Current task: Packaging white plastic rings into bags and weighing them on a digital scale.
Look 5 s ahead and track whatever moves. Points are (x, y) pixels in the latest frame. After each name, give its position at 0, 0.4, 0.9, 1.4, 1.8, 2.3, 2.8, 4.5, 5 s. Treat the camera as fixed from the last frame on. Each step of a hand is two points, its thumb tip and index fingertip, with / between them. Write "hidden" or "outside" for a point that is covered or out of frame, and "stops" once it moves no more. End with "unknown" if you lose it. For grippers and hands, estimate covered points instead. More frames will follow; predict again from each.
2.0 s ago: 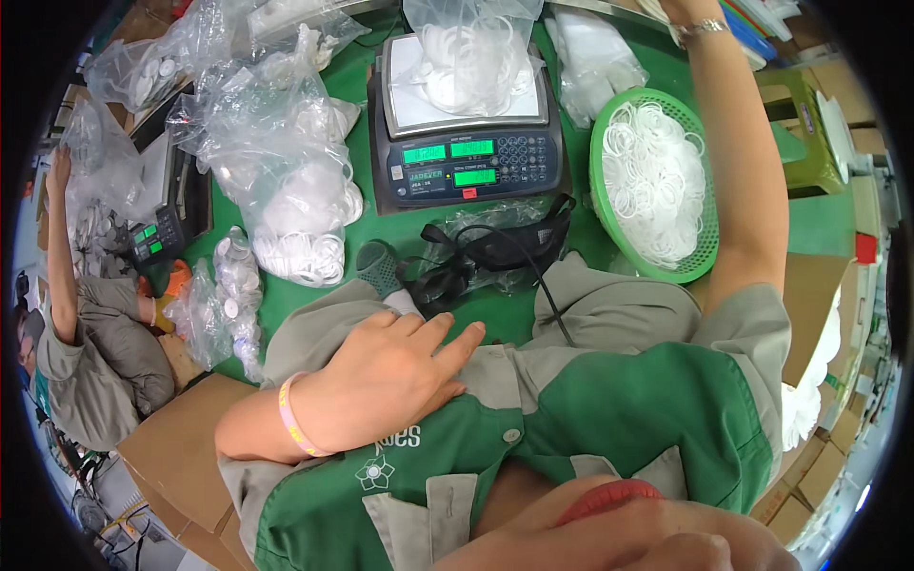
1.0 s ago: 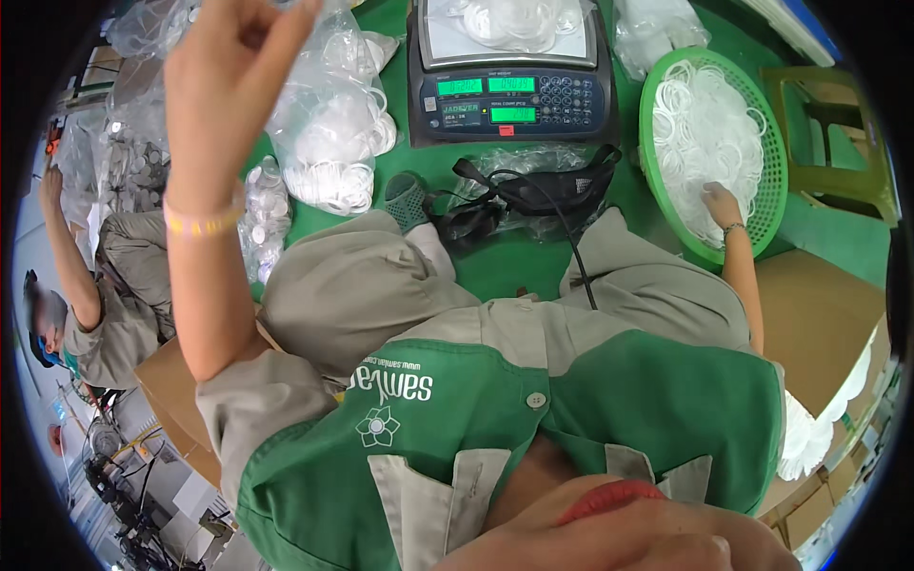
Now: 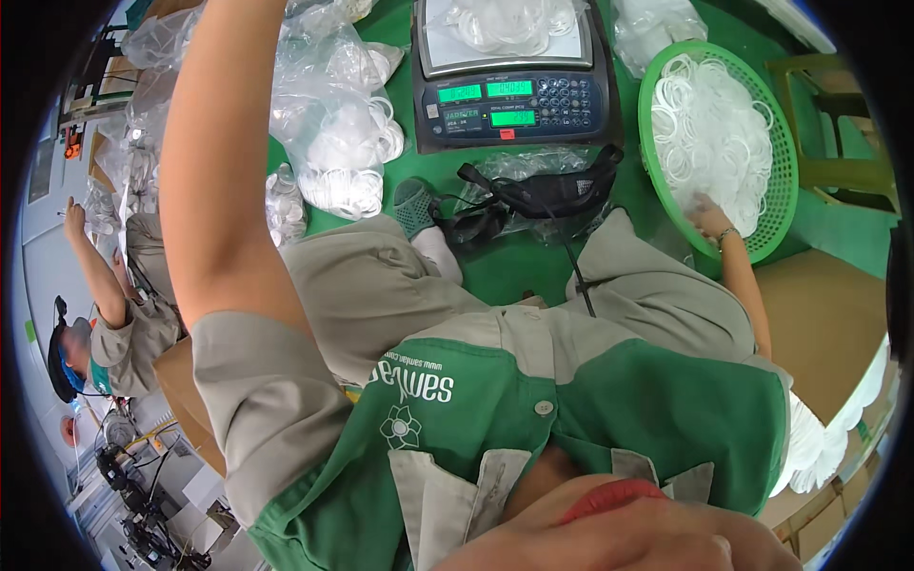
clear plastic bag of white rings: (507, 24) (507, 24) (507, 2) outside (516, 5) (515, 22) (519, 21) (518, 18) (373, 92)
right hand: (688, 212)/(692, 197) (693, 214)/(694, 209) (702, 208)/(703, 207) (701, 208)/(702, 207) (709, 199)/(712, 199) (711, 201)/(715, 201) (713, 201)/(717, 200) (724, 28)/(710, 19) (708, 31)/(694, 24)

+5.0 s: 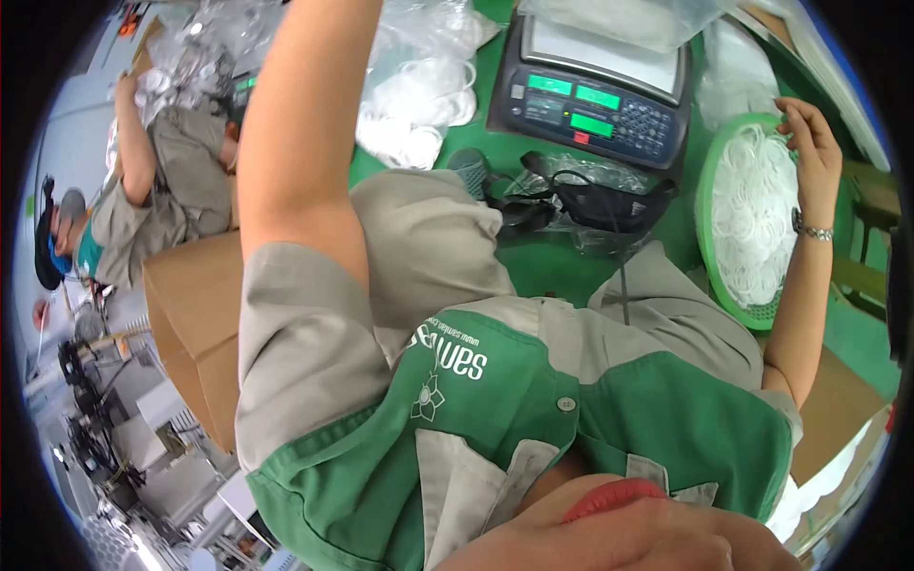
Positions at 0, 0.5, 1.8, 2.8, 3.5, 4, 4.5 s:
clear plastic bag of white rings: (479, 55) (309, 129) (286, 101) stops
clear plastic bag: hidden hidden (702, 273) (841, 258) (759, 201) outside (655, 204)
right hand: (790, 110)/(779, 99) (794, 196)/(789, 191) (701, 296)/(700, 302) unknown

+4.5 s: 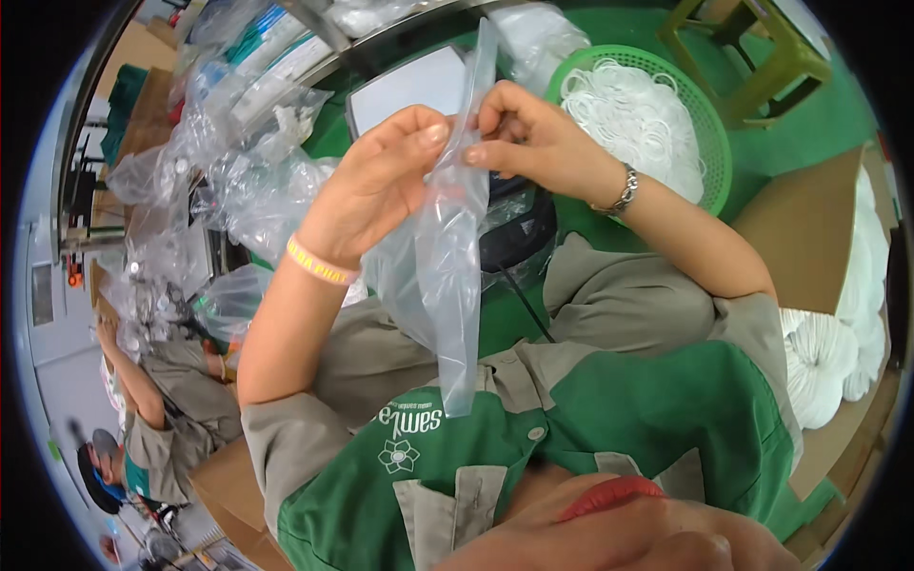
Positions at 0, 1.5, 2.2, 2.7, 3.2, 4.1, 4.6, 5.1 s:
clear plastic bag: (443, 243) (447, 158) (475, 198) (489, 176) (477, 168) (474, 159) (493, 154) (497, 153)
bunch of white plastic rings: hidden hidden hidden hidden (595, 116) (642, 132) (698, 109) (466, 179)
left hand: (446, 143)/(455, 133) (414, 100)/(409, 121) (394, 157)/(399, 142) (408, 147)/(415, 123) (404, 146)/(414, 128) (408, 156)/(426, 110) (429, 143)/(440, 85) (446, 157)/(450, 88)
right hand: (475, 151)/(482, 134) (529, 143)/(545, 145) (535, 169)/(518, 178) (600, 144)/(615, 100) (611, 126)/(602, 94) (643, 143)/(647, 123) (699, 111)/(695, 102) (487, 190)/(477, 164)

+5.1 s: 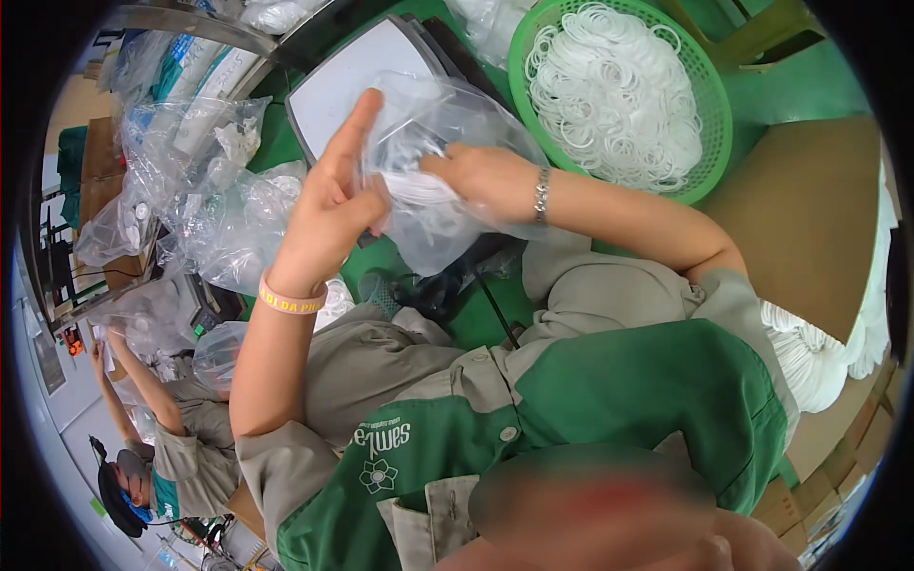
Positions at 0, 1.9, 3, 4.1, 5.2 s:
clear plastic bag: (446, 171) (404, 192) (462, 213) (460, 159) (455, 167)
bunch of white plastic rings: (421, 188) (400, 189) (446, 200) (463, 178) (461, 181)
left hand: (382, 194)/(372, 98) (311, 223)/(328, 184) (376, 265)/(419, 154) (380, 171)/(388, 134) (374, 182)/(365, 154)
right hand: (447, 197)/(431, 168) (631, 70)/(631, 86) (603, 129)/(592, 88) (631, 122)/(611, 83) (647, 100)/(652, 93)

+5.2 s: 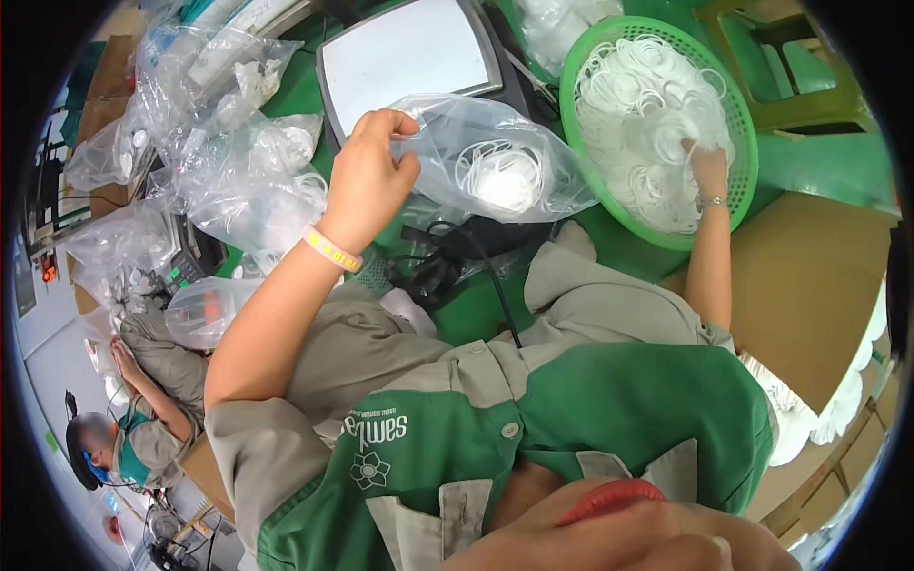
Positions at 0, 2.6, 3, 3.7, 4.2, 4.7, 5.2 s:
clear plastic bag: (493, 160) (366, 25) (373, 34) (382, 45) stops

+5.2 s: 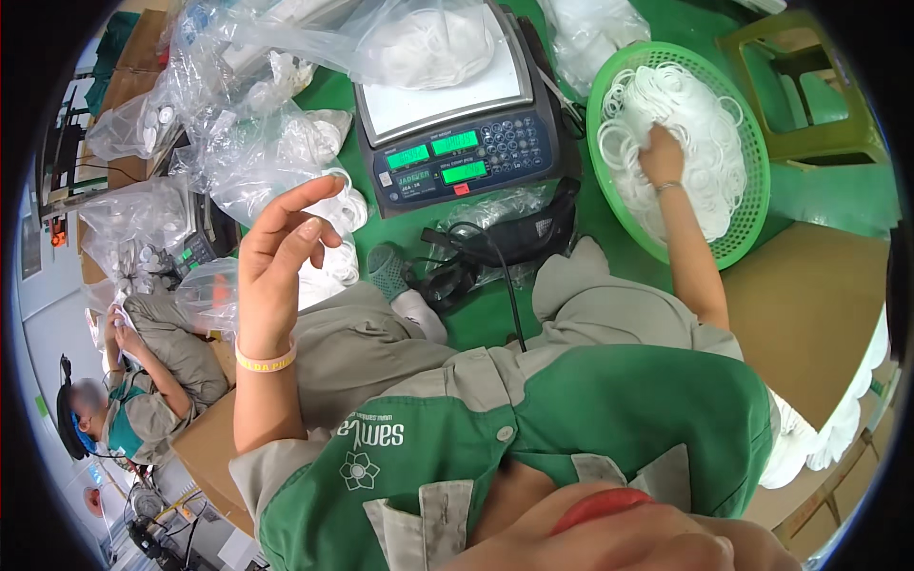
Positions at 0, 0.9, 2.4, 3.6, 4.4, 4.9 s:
bunch of white plastic rings: (651, 128) (718, 151) hidden hidden hidden hidden
small bunch of white plastic rings: hidden hidden hidden (684, 160) (372, 34) hidden
left hand: (311, 225)/(327, 185) (322, 272)/(336, 228) (416, 374)/(437, 326) (405, 356)/(423, 304) (407, 368)/(422, 317) (392, 382)/(406, 329)
right hand: (642, 147)/(651, 132) (721, 157)/(728, 144) (704, 165)/(702, 171) (673, 186)/(674, 180) outside (613, 40)/(620, 36)

